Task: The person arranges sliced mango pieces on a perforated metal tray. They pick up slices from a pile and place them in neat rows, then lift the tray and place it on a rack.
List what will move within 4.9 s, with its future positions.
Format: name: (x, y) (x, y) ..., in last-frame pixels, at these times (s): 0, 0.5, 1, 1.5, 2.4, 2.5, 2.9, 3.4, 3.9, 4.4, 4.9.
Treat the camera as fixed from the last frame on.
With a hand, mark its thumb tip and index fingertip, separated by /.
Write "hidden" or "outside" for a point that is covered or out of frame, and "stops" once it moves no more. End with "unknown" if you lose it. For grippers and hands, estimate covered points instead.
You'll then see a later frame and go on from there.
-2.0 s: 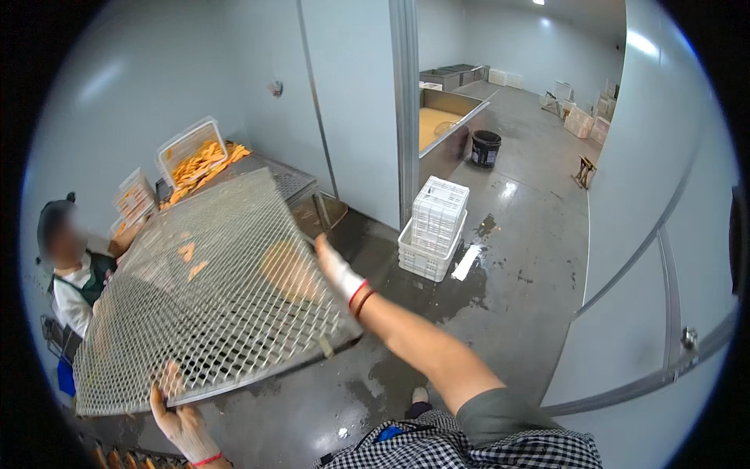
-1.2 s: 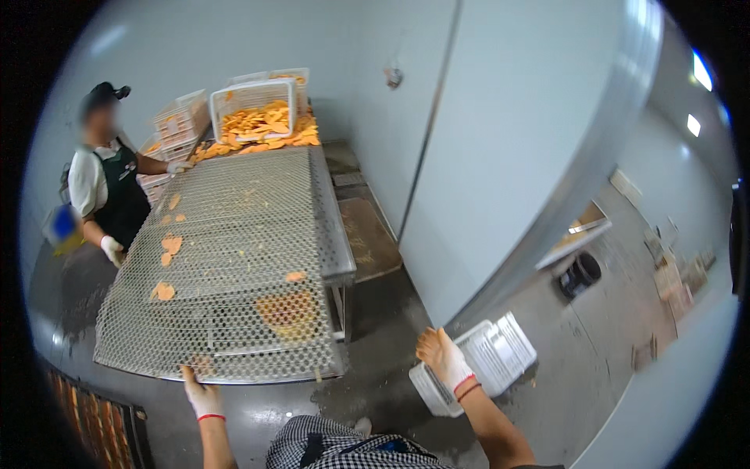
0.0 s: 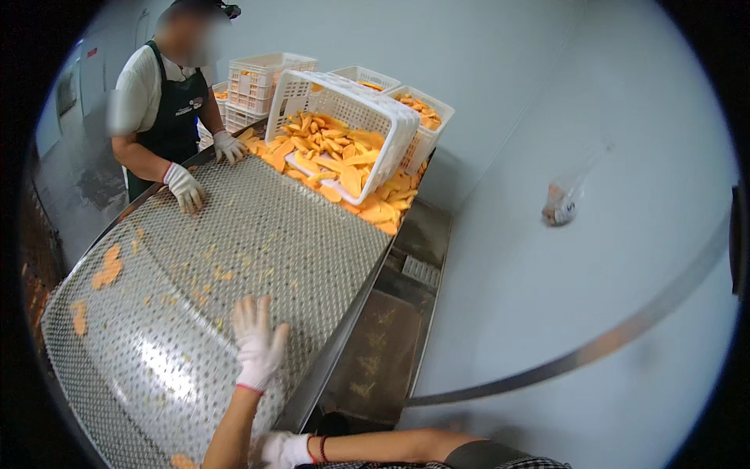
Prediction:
wire mesh tray: (199, 305) (178, 348) stops
white plastic crate: (340, 135) (340, 135) (330, 150) (296, 140) (192, 249) (189, 256) (196, 243) hidden hidden hidden outside
left hand: (285, 328)/(265, 297) (336, 317)/(324, 289) (418, 192)/(389, 171) (322, 182)/(324, 192) (203, 363)/(207, 344) (214, 367)/(215, 351) (217, 347)/(220, 334) (173, 430)/(172, 402) unknown
right hand: (264, 466)/(255, 451) (423, 199)/(421, 195) (409, 163)/(397, 161) (386, 165)/(373, 165) (275, 167)/(270, 145) (259, 175)/(255, 152) (263, 149)/(258, 143) unknown

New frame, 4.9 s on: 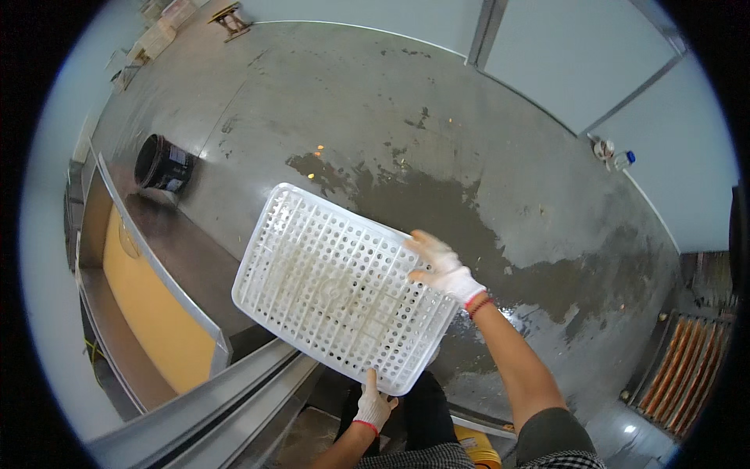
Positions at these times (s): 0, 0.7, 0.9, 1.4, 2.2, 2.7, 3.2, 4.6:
white plastic crate: (346, 287) (301, 257) (247, 194) (247, 205) hidden hidden hidden hidden
stack of empty white crates: hidden hidden (333, 225) (338, 265) hidden hidden hidden hidden
left hand: (372, 371)/(377, 373) (324, 370)/(328, 364) (317, 369)/(320, 367) (373, 387)/(376, 371) outside outside outside outside
right hand: (417, 273)/(417, 234) (394, 283)/(372, 277) (332, 243)/(326, 255) (492, 328)/(480, 304) outside outside outside outside

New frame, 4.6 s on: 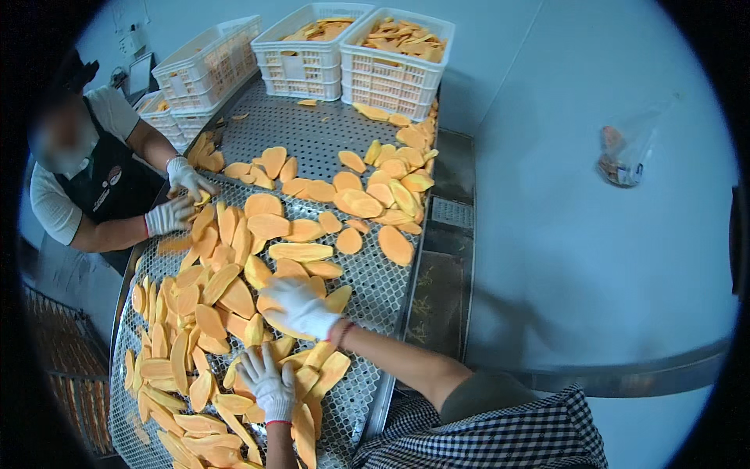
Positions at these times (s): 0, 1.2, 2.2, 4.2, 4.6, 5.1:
left hand: (288, 365)/(262, 346) (322, 262)/(312, 234) (275, 230)/(264, 216) (291, 195)/(282, 186) (340, 200)/(317, 181) (351, 218)/(336, 195)
right hand: (271, 309)/(269, 287) (325, 225)/(313, 217) (318, 214)/(309, 205) (363, 197)/(365, 176) (364, 195)/(371, 171) (363, 193)/(370, 172)

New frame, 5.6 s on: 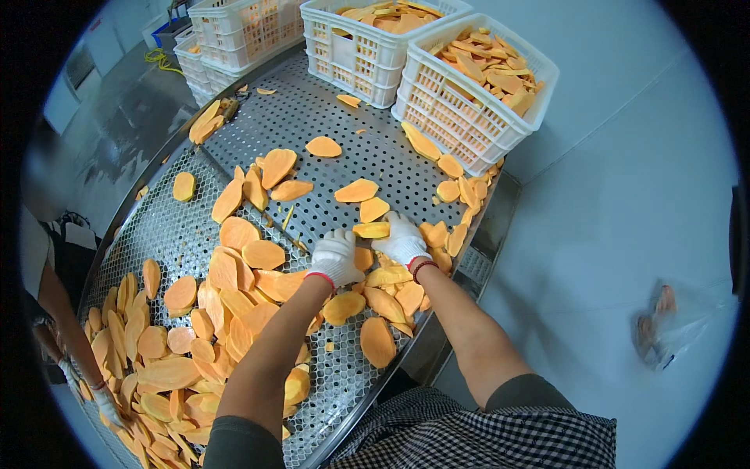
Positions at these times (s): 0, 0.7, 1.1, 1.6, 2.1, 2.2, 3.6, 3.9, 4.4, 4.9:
long pointed mango slice: (421, 142) (421, 142) (421, 142) (421, 142) (421, 142) (421, 142) hidden hidden (336, 270) (322, 327)
flat tapered mango slice: (356, 190) (356, 190) (356, 190) (356, 190) (356, 190) (356, 190) (350, 195) (347, 189) (319, 241) (286, 292)
left hand: (358, 272)/(347, 238) (387, 344)/(360, 307) (278, 359)/(276, 336) (376, 327)/(379, 294) (247, 375)/(230, 368) (236, 377)/(213, 366) (351, 207)/(340, 187) (352, 204)/(336, 196) (315, 239)/(323, 240) (267, 297)/(287, 285)
right hand: (374, 245)/(388, 219) (398, 281)/(403, 255) (355, 321)/(351, 298) (406, 312)/(396, 285) (381, 256)/(377, 244) (413, 203)/(423, 184) (437, 184)/(446, 164) (428, 181)/(441, 165) (439, 161)/(440, 159) (429, 217)/(434, 199)

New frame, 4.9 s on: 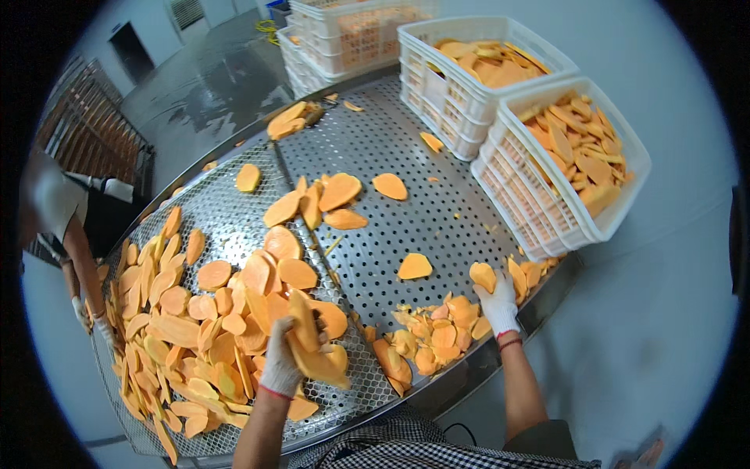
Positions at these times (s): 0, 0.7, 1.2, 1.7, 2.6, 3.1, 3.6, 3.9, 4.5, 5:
long wide mango slice: hidden hidden hidden (205, 394) (187, 409) (171, 389) (151, 437) (150, 440) (145, 447) (142, 447)
broad orange mango slice: hidden hidden hidden hidden hidden (162, 383) (162, 383) (162, 383) (153, 393) (139, 427)
left hand: (284, 316)/(307, 311) (253, 385)/(228, 367) (255, 410)/(233, 393) (223, 434)/(196, 411) (185, 435)/(174, 418) (145, 415)/(142, 404) (161, 450)/(141, 427) (159, 452)/(142, 432) (156, 459)/(142, 437) (151, 444)/(133, 425)
right hand: (472, 288)/(484, 272) (335, 200)/(337, 178) (270, 211)/(280, 202) (186, 331)/(193, 296) (165, 402)/(171, 395) (153, 382)/(159, 376) (159, 444)/(162, 440) (164, 447)/(150, 432) (152, 410)/(139, 394) (135, 417)/(131, 407)

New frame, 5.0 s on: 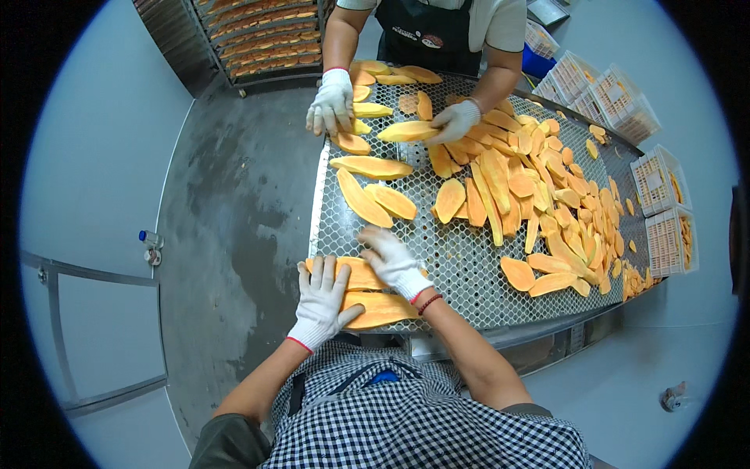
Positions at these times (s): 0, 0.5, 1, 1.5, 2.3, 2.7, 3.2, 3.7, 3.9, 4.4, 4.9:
curved orange mango slice: (363, 199) (339, 227) (351, 241) (357, 245) stops
yellow-edged oval mango slice: (391, 200) (391, 200) (391, 200) (343, 216) (342, 211) (340, 204) stops
thick yellow mango slice: (450, 199) (450, 199) (450, 199) (450, 199) (370, 192) (358, 193) (360, 196) (368, 203) stops
small narrow mango slice: hidden hidden (453, 201) (453, 201) (453, 201) (453, 201) (451, 197) (404, 189) (395, 187) (392, 186) (404, 190)
left hand: (360, 309)/(342, 266) (333, 263)/(323, 227) (339, 252)/(337, 222) (349, 257)/(339, 218) (355, 251)/(351, 215) (354, 251)/(349, 215) (358, 242)/(353, 208) (367, 221)/(364, 191) (365, 222)/(362, 192) (363, 218)/(357, 191) (386, 187)/(366, 186)
right hand: (360, 255)/(358, 236) (364, 231)/(357, 217) (361, 239)/(355, 229) (365, 220)/(363, 203) (374, 198)/(374, 180) (368, 200)/(363, 186) (444, 211)/(443, 192) (403, 197)/(404, 187) (398, 201)/(407, 182) (399, 209)/(400, 188) (413, 218)/(421, 200)

